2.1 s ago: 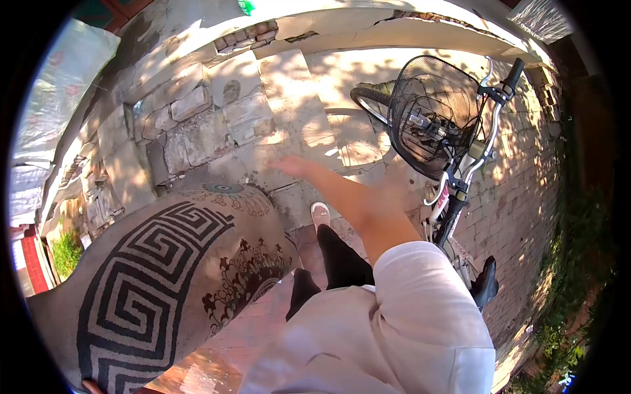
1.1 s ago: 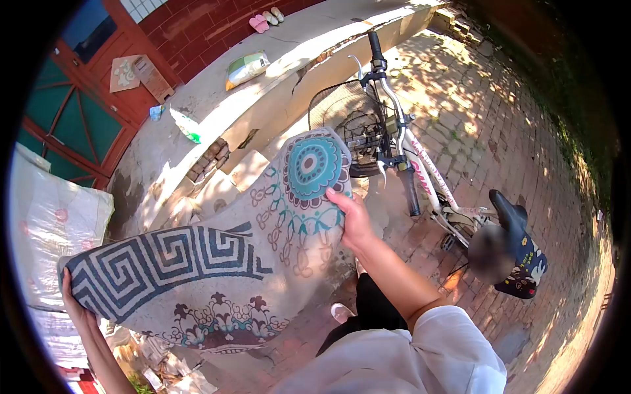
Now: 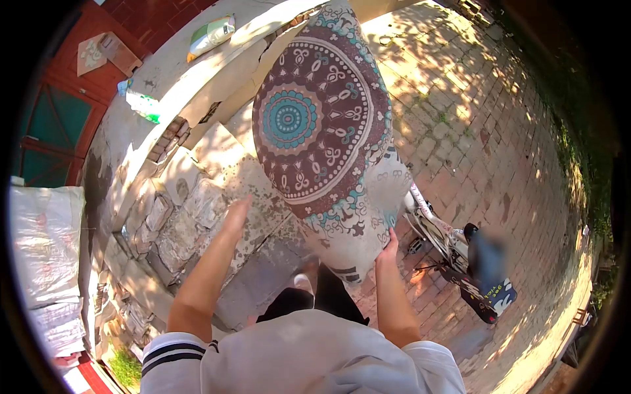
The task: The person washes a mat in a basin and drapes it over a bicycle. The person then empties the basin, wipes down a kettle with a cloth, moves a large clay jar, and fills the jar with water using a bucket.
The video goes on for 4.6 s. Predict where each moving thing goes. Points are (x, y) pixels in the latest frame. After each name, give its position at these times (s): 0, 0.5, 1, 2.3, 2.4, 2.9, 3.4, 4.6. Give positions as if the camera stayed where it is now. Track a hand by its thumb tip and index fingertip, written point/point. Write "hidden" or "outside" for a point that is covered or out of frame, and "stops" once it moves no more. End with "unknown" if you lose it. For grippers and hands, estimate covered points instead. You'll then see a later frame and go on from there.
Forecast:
patterned mat: (325, 138) (336, 144) (326, 140) (360, 114) (357, 113) (371, 104) (362, 102) (362, 102)
white bicycle with basket: (434, 227) (434, 227) (434, 227) (458, 206) (457, 207) (454, 216) (458, 232) (458, 232)
left hand: (251, 194)/(246, 199) (303, 224)/(315, 222) (283, 208)/(295, 202) (336, 90)/(321, 59) (336, 85)/(321, 53) (313, 95)/(302, 59) (253, 320)/(251, 323) outside
right hand: (391, 226)/(379, 219) (402, 248)/(389, 249) (388, 257)/(375, 261) (479, 220)/(486, 210) (478, 221)/(484, 211) (479, 226)/(487, 215) (404, 253)/(404, 244) (355, 351)/(356, 349)

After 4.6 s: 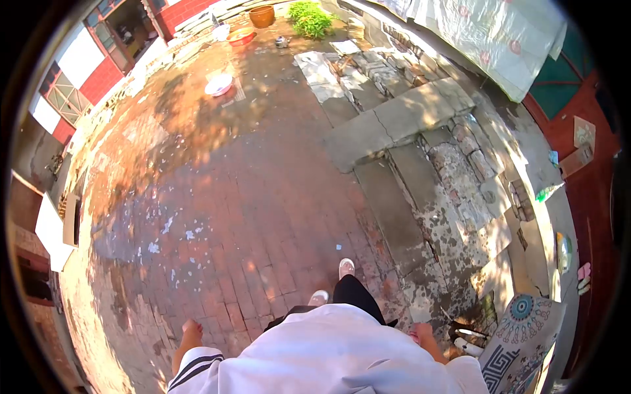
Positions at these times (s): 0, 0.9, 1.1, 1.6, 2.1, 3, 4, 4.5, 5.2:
left hand: (192, 320)/(195, 321) (243, 273)/(247, 275) (208, 176)/(210, 180) (232, 100)/(233, 104) (216, 77)/(217, 78) (225, 41)/(226, 42) (211, 23)/(211, 25) (216, 21)/(215, 22) (237, 32)/(235, 34)
right hand: (416, 322)/(414, 323) (350, 150)/(350, 153) (370, 147)/(370, 150) (333, 77)/(333, 80) (298, 41)/(300, 41) (262, 3)/(262, 3) (241, 4)/(241, 5) (241, 13)/(240, 14) (231, 36)/(229, 39)

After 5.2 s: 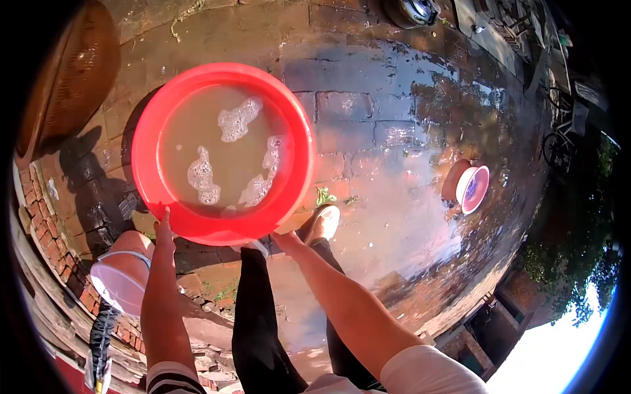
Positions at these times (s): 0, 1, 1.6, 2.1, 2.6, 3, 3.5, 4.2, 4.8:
large red plastic basin: (223, 154) (292, 145) (251, 153) (310, 151) (408, 198) (406, 245) (334, 302) (263, 277) (249, 169)
left hand: (165, 209)/(164, 214) (202, 144)/(189, 138) (161, 188)/(149, 179) (331, 170)/(309, 162) (492, 242)/(488, 242) (484, 271)/(482, 274) (342, 353)/(337, 351) (200, 380)/(205, 378) (189, 381)/(193, 377)
right hand: (270, 228)/(279, 231) (353, 211)/(337, 219) (299, 228)/(290, 229) (345, 209)/(331, 215) (368, 249)/(371, 250) (367, 291)/(367, 291) (362, 317)/(356, 314) (316, 342)/(312, 335) (310, 268)/(307, 257)

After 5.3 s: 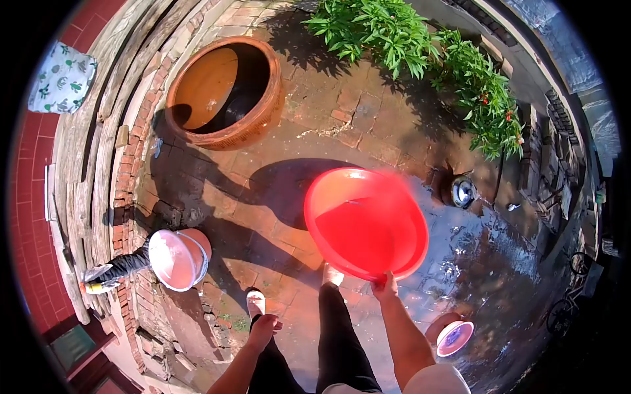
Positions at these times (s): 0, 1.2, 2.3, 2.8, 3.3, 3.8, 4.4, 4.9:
large red plastic basin: (365, 224) (371, 188) (406, 150) stops
steel kettle: (461, 191) (461, 191) (461, 191) (464, 185) (471, 190) (478, 201) (467, 222) (460, 244)
small gray cloth: (474, 187) (474, 187) (481, 182) (481, 210) (488, 208) (499, 216) hidden hidden
left hand: (274, 320)/(277, 320) (361, 217)/(356, 214) (468, 184)/(464, 187) (481, 182)/(480, 181) (493, 190)/(492, 190) (508, 201)/(503, 201) (507, 232)/(503, 222) (497, 256)/(493, 250)
right hand: (385, 269)/(382, 269) (447, 238)/(441, 240) (482, 181)/(480, 185) (486, 214)/(483, 214) (491, 199)/(488, 203) (501, 206)/(496, 206) (485, 241)/(480, 247) (472, 268)/(469, 266)

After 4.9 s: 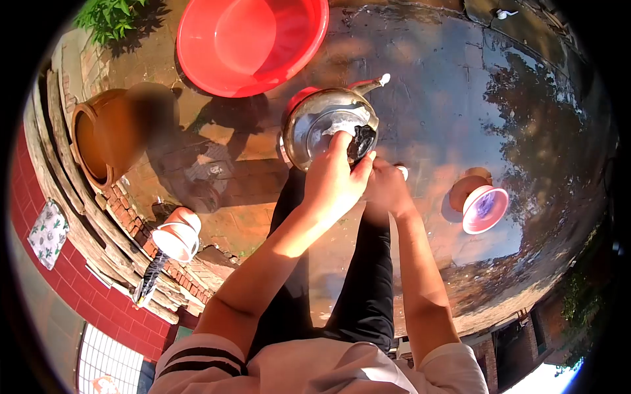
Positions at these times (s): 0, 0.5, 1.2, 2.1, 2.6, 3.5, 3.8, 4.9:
steel kettle: (330, 129) (431, 144) (420, 122) (401, 110) (410, 111) (402, 104) (394, 109) (402, 106)
small gray cloth: hidden hidden (469, 173) (427, 118) (427, 121) (449, 111) (391, 84) (401, 89)
left hand: (372, 155)/(355, 143) (468, 165)/(454, 157) (436, 116)/(434, 125) (399, 94)/(400, 108) (417, 104)/(415, 116) (415, 130)/(408, 120) (408, 135)/(401, 127) (411, 133)/(406, 125)
right hand: (360, 172)/(364, 165) (442, 168)/(439, 167) (454, 180)/(450, 170) (425, 118)/(418, 116) (423, 118)/(413, 119) (449, 114)/(446, 112) (393, 95)/(391, 90) (395, 82)/(389, 86)

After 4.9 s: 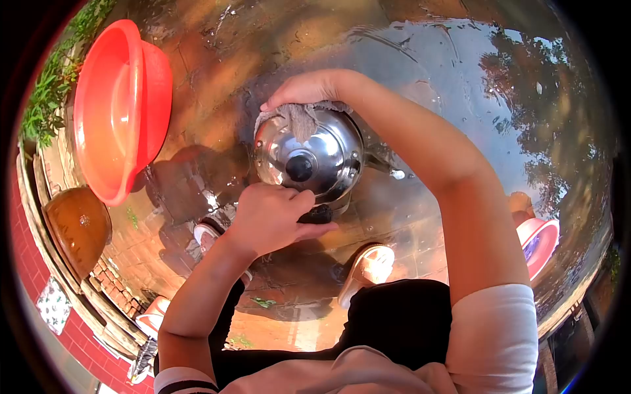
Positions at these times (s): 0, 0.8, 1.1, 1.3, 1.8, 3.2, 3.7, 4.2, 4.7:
steel kettle: (308, 154) (358, 181) (375, 172) (383, 173) (373, 171) (361, 88) (333, 96) stops
small gray cloth: (299, 117) (418, 131) (439, 118) (458, 124) (442, 104) (430, 172) (479, 157) (476, 136) (492, 171)
left hand: (323, 224)/(293, 213) (388, 183)/(364, 213) (429, 180)/(396, 205) (403, 166)/(371, 196) (399, 139)/(405, 188) (349, 38)/(373, 68) (308, 55)/(309, 58) (460, 131)/(473, 138) (485, 159)/(492, 175)
right hand: (266, 109)/(272, 121) (417, 138)/(406, 118) (429, 117)/(430, 103) (450, 126)/(450, 107) (441, 120)/(429, 100) (449, 145)/(430, 146) (496, 145)/(475, 157) (456, 154)/(459, 150) (515, 157)/(497, 172)

